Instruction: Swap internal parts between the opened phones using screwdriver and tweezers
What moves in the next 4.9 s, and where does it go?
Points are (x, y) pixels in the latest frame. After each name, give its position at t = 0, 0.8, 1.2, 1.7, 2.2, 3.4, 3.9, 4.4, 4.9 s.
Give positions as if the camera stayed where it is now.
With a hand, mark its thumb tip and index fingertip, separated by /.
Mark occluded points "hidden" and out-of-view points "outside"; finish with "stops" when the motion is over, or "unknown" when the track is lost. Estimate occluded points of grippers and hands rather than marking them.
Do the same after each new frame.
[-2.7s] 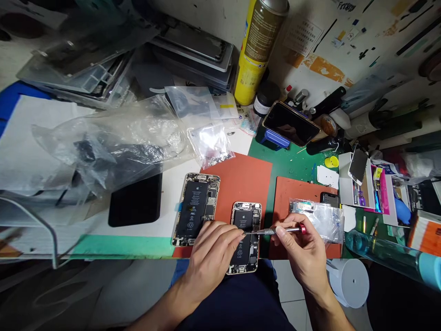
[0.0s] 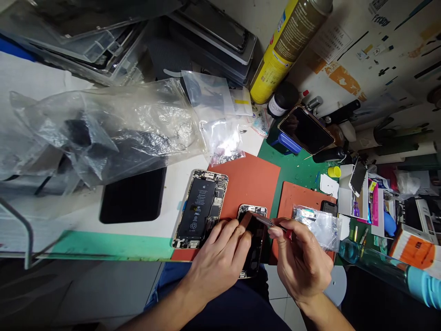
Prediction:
silver precision screwdriver with red cap: (272, 225) (266, 217) (263, 220) (262, 219) (265, 218) (263, 216) (266, 218) (272, 222) (283, 221)
right hand: (277, 227)/(278, 224) (266, 222)/(256, 214) (260, 224)/(254, 222) (260, 225)/(254, 225) (262, 221)/(260, 222) (260, 222)/(256, 221) (261, 224)/(257, 221) (268, 223)/(267, 223) (288, 227)/(288, 223)

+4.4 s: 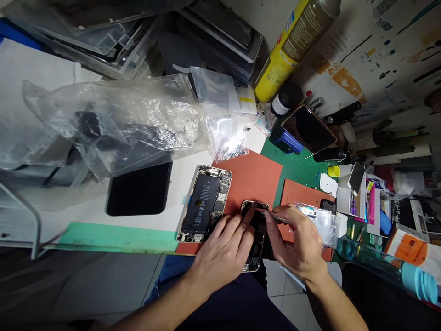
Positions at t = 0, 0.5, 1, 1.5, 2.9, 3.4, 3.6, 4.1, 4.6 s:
silver precision screwdriver with red cap: (276, 216) (287, 217) (293, 218) (287, 212) (280, 219) (276, 216) (276, 216) (272, 214) (270, 216)
right hand: (272, 217)/(271, 217) (290, 223)/(290, 218) (289, 220)/(290, 218) (281, 219)/(281, 220) (275, 221)/(287, 215) (270, 219)/(281, 213) (267, 217)/(274, 215) (265, 216)/(267, 212) (264, 219)/(265, 213)

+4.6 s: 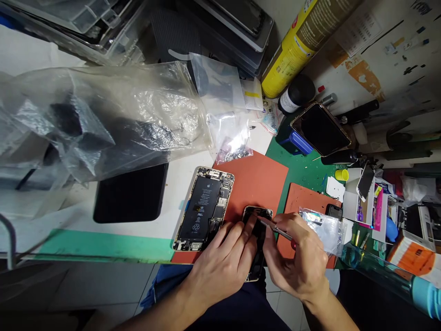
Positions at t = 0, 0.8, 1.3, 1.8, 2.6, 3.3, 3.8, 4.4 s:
silver precision screwdriver with red cap: (277, 229) (297, 220) (279, 202) (284, 203) stops
left hand: (245, 247)/(254, 235) (248, 243)/(251, 240) (248, 241)/(254, 241) (246, 242)/(255, 242) (249, 260)/(262, 259) (251, 245)/(263, 249) (245, 244)/(253, 236) (246, 244)/(251, 236)
right hand: (269, 229)/(271, 225) (295, 226)/(303, 234) (284, 212)/(279, 208) (264, 217)/(254, 211) (270, 238)/(265, 234) (263, 240)/(256, 245) (259, 213)/(252, 222) (258, 212)/(249, 218)

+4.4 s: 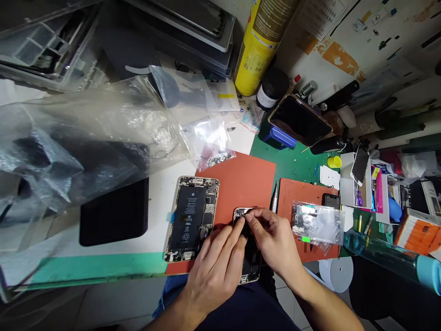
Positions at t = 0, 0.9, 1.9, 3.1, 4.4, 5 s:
silver precision screwdriver with red cap: (275, 200) (275, 200) (275, 200) (304, 231) (272, 232) (266, 229)
left hand: (240, 246)/(244, 238) (240, 242)/(245, 236) (240, 243)/(245, 238) (241, 237)/(246, 239) (239, 246)/(244, 237) (238, 246)/(245, 235)
right hand: (247, 214)/(241, 221) (251, 214)/(248, 218) (251, 214)/(246, 216) (309, 244)/(311, 241) (269, 238)/(277, 248) (267, 233)/(272, 241)

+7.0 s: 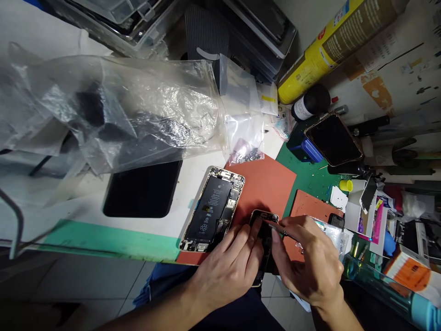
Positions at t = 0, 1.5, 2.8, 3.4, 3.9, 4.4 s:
silver precision screwdriver with red cap: (283, 231) (298, 250) (297, 249) (299, 243) (301, 248) (296, 241)
left hand: (251, 251)/(258, 239) (254, 238)/(261, 241) (251, 238)/(260, 240) (258, 240)/(262, 238) (257, 240)/(259, 238) (250, 243)/(257, 237)
right hand: (278, 231)/(277, 233) (300, 245)/(309, 249) (295, 246)/(304, 249) (304, 238)/(310, 242) (293, 249)/(307, 251) (287, 242)/(298, 239)

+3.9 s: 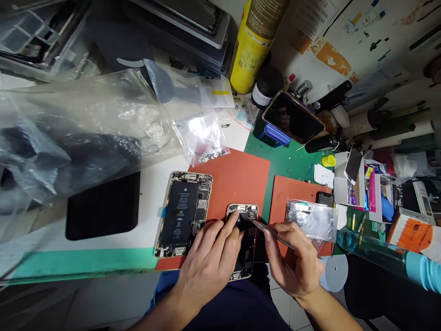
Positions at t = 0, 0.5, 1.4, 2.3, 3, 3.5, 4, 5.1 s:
silver precision screwdriver with red cap: (271, 233) (265, 227) (251, 220) (247, 218) (252, 216) (254, 222) (249, 219) (243, 219)
left hand: (238, 234)/(239, 232) (233, 238)/(238, 232) (231, 245)/(239, 232) stops
right hand: (268, 236)/(272, 235) (261, 230)/(262, 225) (254, 224)/(249, 222) (253, 225)/(249, 228) (258, 220)/(255, 229) (254, 221)/(250, 220) (251, 223)/(245, 220) (243, 223)/(237, 223)

